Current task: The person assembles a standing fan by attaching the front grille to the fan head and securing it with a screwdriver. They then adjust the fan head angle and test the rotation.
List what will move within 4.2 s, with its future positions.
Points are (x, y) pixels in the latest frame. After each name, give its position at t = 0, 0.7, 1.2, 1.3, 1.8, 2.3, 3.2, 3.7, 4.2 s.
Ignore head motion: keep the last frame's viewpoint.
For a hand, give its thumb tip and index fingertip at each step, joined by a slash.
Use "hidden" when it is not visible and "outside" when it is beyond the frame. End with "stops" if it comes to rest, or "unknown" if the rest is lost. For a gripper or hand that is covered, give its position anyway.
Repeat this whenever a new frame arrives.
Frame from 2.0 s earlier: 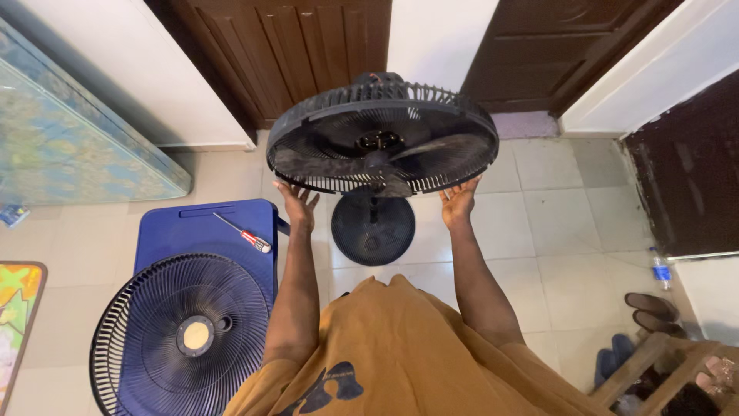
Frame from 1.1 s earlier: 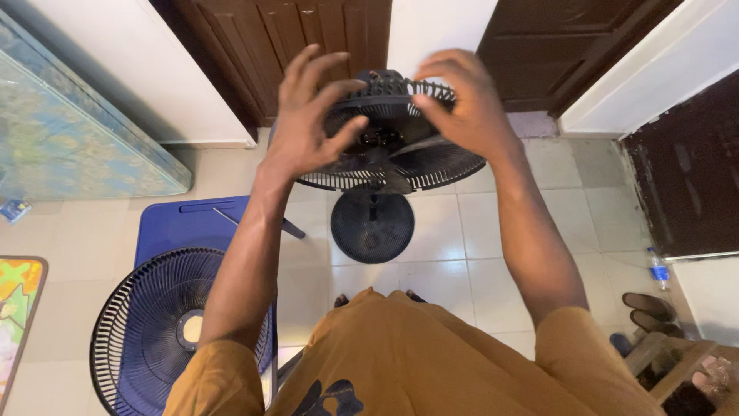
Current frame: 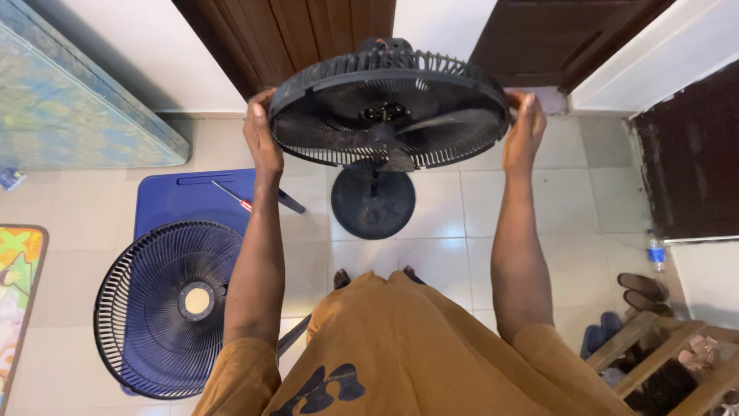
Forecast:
black fan blade propeller: (382, 136) (382, 136) (382, 136) (382, 136) (382, 136) (385, 119) (382, 135) stops
left hand: (251, 108)/(274, 95) (258, 138)/(279, 121) (284, 151)/(301, 143) (288, 152)/(305, 146) (348, 166)/(352, 164) (371, 125)/(382, 138) (353, 165)/(363, 167) (242, 262)/(250, 258) (171, 326)/(189, 308)
right hand: (531, 99)/(509, 94) (503, 133)/(488, 124) (487, 136)/(474, 141) (482, 136)/(471, 140) (413, 159)/(424, 151) (389, 128)/(404, 119) (381, 169)/(390, 168) (286, 221)/(289, 214) (211, 279)/(208, 270)

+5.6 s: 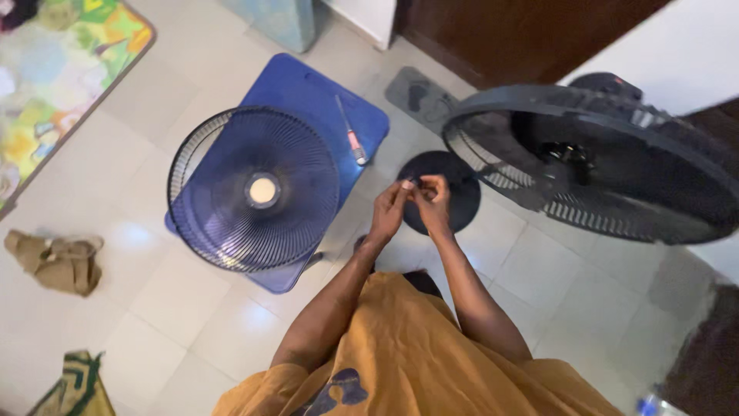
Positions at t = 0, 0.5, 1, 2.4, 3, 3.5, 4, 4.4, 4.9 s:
small black blade cap nut: (415, 185) (512, 197) (524, 171) (519, 167) (520, 161) stops
left hand: (405, 187)/(411, 186) (517, 194)/(521, 185) (537, 163)/(535, 174) (540, 174)/(545, 189) (536, 177)/(537, 174) stops
right hand: (411, 186)/(422, 180) (535, 210)/(545, 210) (550, 184)/(554, 188) (553, 190)/(558, 184) (546, 176)/(539, 180) (550, 178)/(539, 178) (551, 179)/(539, 181) (546, 176)/(543, 183) (553, 176)/(540, 182)

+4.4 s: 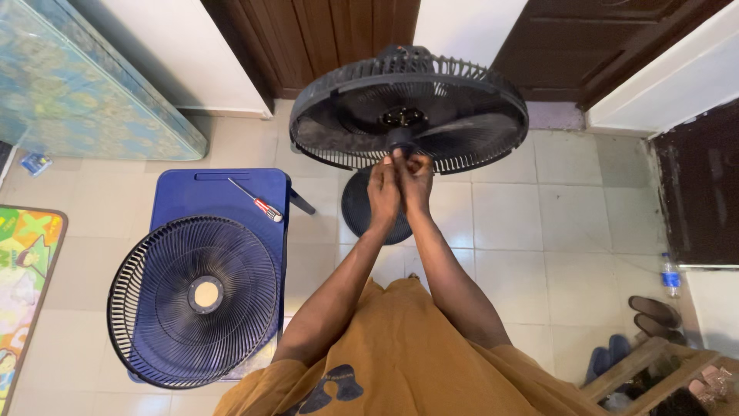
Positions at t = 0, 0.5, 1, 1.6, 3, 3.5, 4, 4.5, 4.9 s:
left hand: (387, 160)/(393, 159) (387, 161)/(394, 157) (383, 161)/(397, 158) (389, 161)/(398, 158) (390, 147)/(402, 161) (388, 147)/(394, 147) (394, 142)/(407, 153) (400, 143)/(398, 150) (393, 142)/(394, 152)
right hand: (399, 152)/(407, 158) (406, 150)/(407, 159) (408, 152)/(401, 162) (404, 148)/(409, 158) (404, 147)/(406, 157) (413, 145)/(397, 153) (412, 147)/(408, 151) (410, 153)/(409, 146) (409, 148)/(409, 143)

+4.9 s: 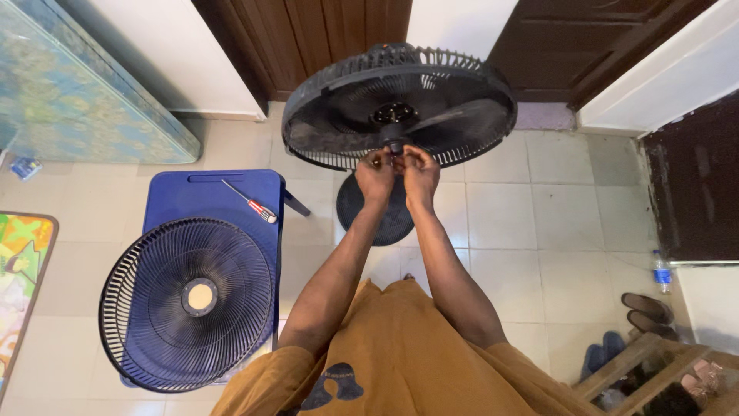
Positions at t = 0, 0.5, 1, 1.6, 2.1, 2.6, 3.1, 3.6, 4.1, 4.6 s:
left hand: (389, 147)/(389, 156) (386, 147)/(382, 155) (393, 145)/(384, 156) (394, 129)/(385, 127) (394, 130)/(388, 131) (394, 131)/(388, 126) (397, 132)/(389, 128) (395, 130)/(386, 113) (395, 130)/(384, 115) (321, 163)/(333, 143)
right hand: (405, 153)/(405, 147) (403, 154)/(399, 149) (401, 151)/(393, 155) (400, 152)/(390, 160) (397, 152)/(385, 161) (400, 154)/(393, 161) (402, 155)/(387, 163) (400, 155)/(388, 162) (393, 151)/(395, 167) (371, 143)/(414, 117)

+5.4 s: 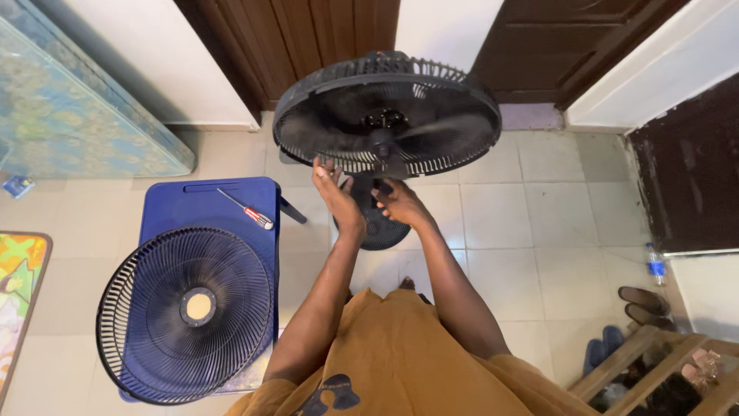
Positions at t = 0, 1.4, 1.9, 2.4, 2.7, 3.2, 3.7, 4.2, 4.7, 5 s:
black front fan grille: (196, 307) (196, 307) (196, 307) (196, 307) (196, 307) (196, 307) (196, 307) (175, 320) stops
black fan blade propeller: (382, 142) (382, 142) (387, 146) (384, 143) (394, 153) stops
left hand: (319, 173)/(317, 158) (336, 191)/(340, 187) (291, 161)/(302, 155) (299, 174)/(314, 167) (293, 191)/(307, 183) (307, 239)/(309, 229) (261, 291)/(258, 289) (162, 381)/(161, 373) (116, 415)/(132, 395) (110, 414)/(135, 387)
right hand: (372, 192)/(386, 180) (365, 198)/(369, 188) (409, 169)/(431, 153) (384, 141)/(424, 118) (332, 179)/(338, 154) (333, 229)/(333, 220) (309, 243)/(307, 238) (254, 250)/(260, 234) (233, 203)/(247, 211) (224, 214)/(244, 221)

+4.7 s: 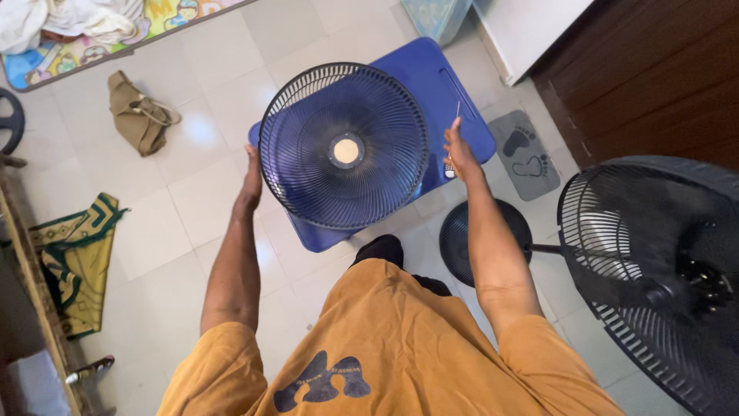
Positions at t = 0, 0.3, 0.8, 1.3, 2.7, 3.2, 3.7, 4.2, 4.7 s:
black front fan grille: (345, 149) (343, 148) (347, 148) (358, 106) (709, 319) outside (657, 361) (685, 323) (709, 319)
left hand: (246, 149)/(256, 143) (242, 141)/(261, 139) (236, 142)/(254, 146) (181, 97)/(225, 81) (534, 129)/(542, 111) outside (619, 236)/(635, 202) (660, 194)/(676, 173) (673, 189)/(690, 172)
right hand: (460, 122)/(448, 131) (442, 118)/(434, 133) (441, 127)/(438, 131) (519, 87)/(495, 79) outside outside outside outside outside

